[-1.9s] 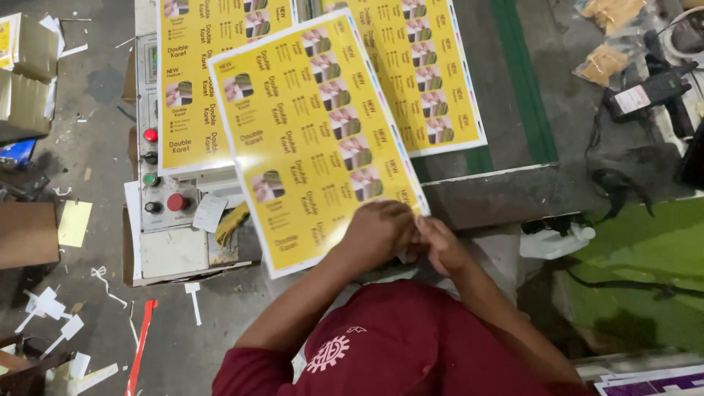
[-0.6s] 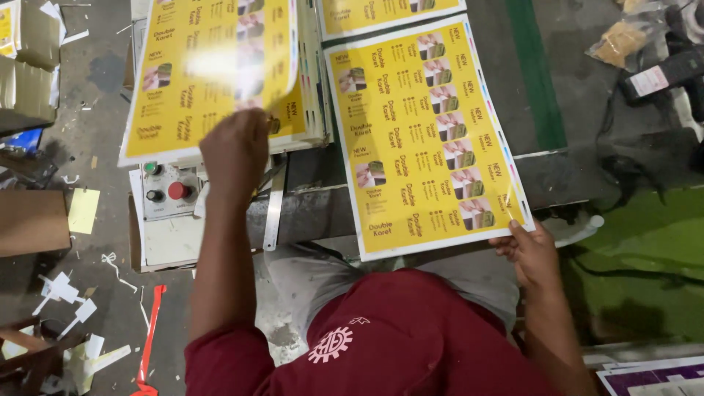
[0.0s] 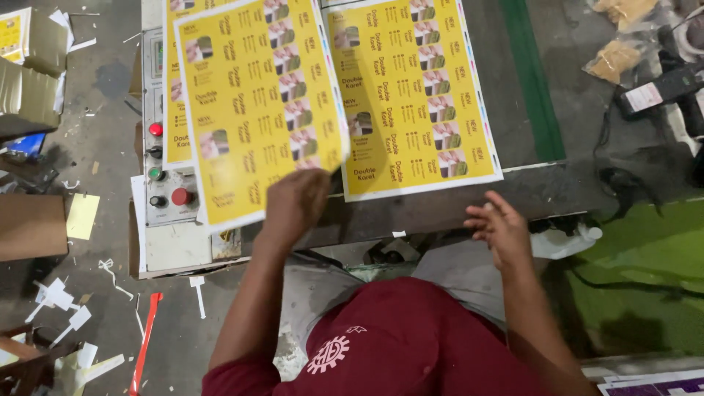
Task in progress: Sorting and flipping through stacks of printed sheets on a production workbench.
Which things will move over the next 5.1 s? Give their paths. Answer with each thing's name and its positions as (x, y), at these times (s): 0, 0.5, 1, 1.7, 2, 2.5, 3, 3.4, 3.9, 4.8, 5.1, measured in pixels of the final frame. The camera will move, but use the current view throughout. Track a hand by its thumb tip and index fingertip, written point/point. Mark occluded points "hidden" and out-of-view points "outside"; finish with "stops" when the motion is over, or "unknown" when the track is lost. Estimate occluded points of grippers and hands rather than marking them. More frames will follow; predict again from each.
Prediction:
yellow printed sheet: (262, 110) (325, 139) (417, 152) (429, 138) (416, 119) (426, 63) (426, 63) (426, 63) (426, 63) hidden hidden
yellow printed sheet: (179, 93) (179, 93) (238, 73) (239, 85) (252, 109) (315, 139) (387, 139) (444, 151) (430, 147) (408, 75) (408, 75)
yellow printed sheet: hidden hidden hidden hidden (216, 70) (216, 70) (216, 70) (234, 73) (227, 84) (251, 90) (316, 143)
left hand: (323, 189)/(325, 180) (401, 215)/(400, 215) (293, 157)/(287, 140) (283, 142)/(278, 152) (303, 159)/(301, 164) (402, 222)/(403, 215) (310, 151)/(313, 141) (291, 149)/(287, 145) (275, 129)/(267, 135) (322, 158)/(322, 152) (419, 226)/(412, 212)
right hand: (489, 207)/(492, 195) (431, 211)/(425, 207) (531, 221)/(529, 218) (523, 228)/(521, 223) (502, 199)/(500, 192) (420, 228)/(416, 215) (501, 212)/(498, 209) (540, 234)/(537, 233) (525, 233)/(524, 233) (445, 217)/(440, 206) (419, 207)/(407, 203)

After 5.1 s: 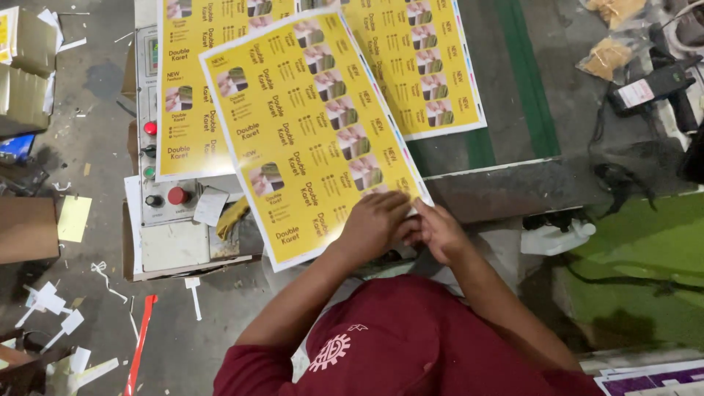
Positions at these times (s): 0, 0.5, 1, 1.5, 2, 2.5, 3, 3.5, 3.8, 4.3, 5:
yellow printed sheet: (313, 137) (413, 127) (442, 143) (416, 117) (406, 76) (389, 33) outside outside outside outside hidden
yellow printed sheet: (192, 77) (192, 77) (243, 75) (241, 77) (229, 68) (198, 73) (196, 78) (323, 123) (416, 103) (402, 72) outside
yellow printed sheet: hidden hidden hidden hidden (272, 127) (272, 127) (272, 127) (272, 127) (235, 106) (225, 101) (295, 118)
left hand: (417, 222)/(410, 208) (299, 158)/(290, 133) (271, 147)/(277, 143) (263, 132)/(248, 135) (203, 113)/(210, 119) (236, 137)/(242, 139) (321, 157)/(321, 158) (387, 204)/(386, 189) (308, 201)/(293, 164) (270, 178)/(270, 173) (383, 202)/(384, 191)
right hand: (417, 203)/(405, 200) (519, 207)/(518, 200) (537, 231)/(533, 218) (495, 189)/(498, 179) (438, 178)/(447, 156) (399, 117)/(401, 97) (356, 192)/(359, 156) (424, 197)/(423, 185) (493, 192)/(494, 183) (460, 144)/(465, 133) (389, 197)/(380, 195)

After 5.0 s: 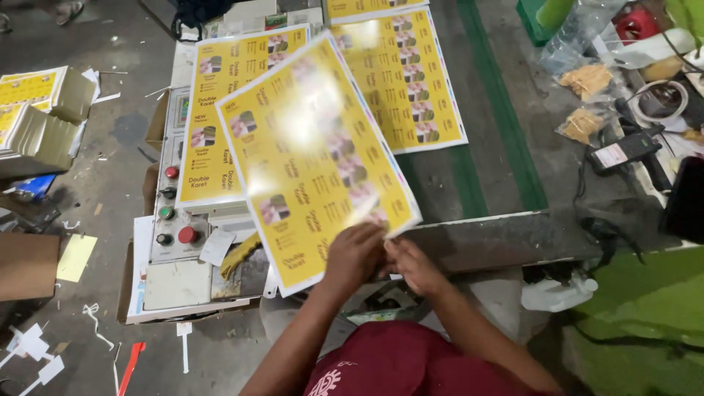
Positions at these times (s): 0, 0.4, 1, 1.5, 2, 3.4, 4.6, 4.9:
yellow printed sheet: (317, 160) (406, 160) (412, 163) (399, 119) (399, 119) (399, 119) hidden hidden
yellow printed sheet: (225, 93) (225, 93) (255, 108) (242, 112) (315, 176) (411, 151) (385, 77) (385, 77)
yellow printed sheet: hidden hidden hidden (284, 147) (284, 147) (252, 115) (399, 179) (445, 184)
yellow printed sheet: hidden hidden hidden hidden hidden (292, 157) (292, 157) (256, 114)
left hand: (382, 244)/(383, 235) (324, 200)/(322, 196) (284, 178)/(285, 180) (252, 146)/(248, 154) (394, 251)/(392, 245) (258, 165)/(258, 165) (313, 198)/(313, 182) (279, 189)/(281, 188)
right hand: (387, 242)/(379, 240) (469, 240)/(465, 240) (467, 244)/(467, 240) (454, 221)/(457, 209) (400, 241)/(390, 245) (484, 237)/(487, 226) (489, 248)/(488, 241) (522, 269)/(521, 265)

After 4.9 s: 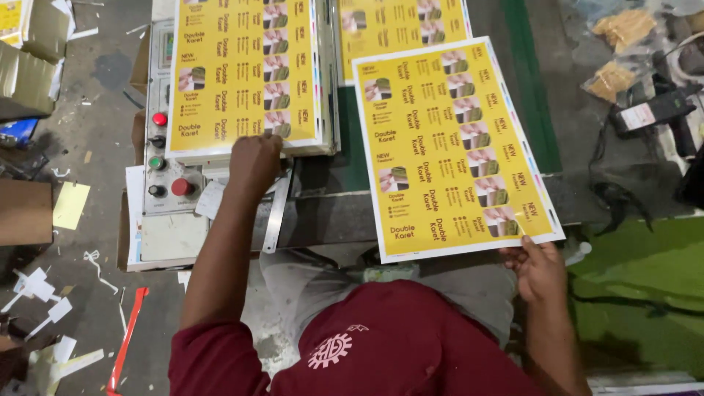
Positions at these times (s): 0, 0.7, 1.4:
yellow printed sheet: (453, 148) (435, 140) (408, 66)
yellow printed sheet: (244, 64) (237, 70) (259, 96)
left hand: (273, 151)/(275, 150) (252, 122)/(245, 128) (287, 170)/(287, 173)
right hand: (527, 239)/(525, 235) (499, 232)/(498, 227) (465, 171)/(472, 161)

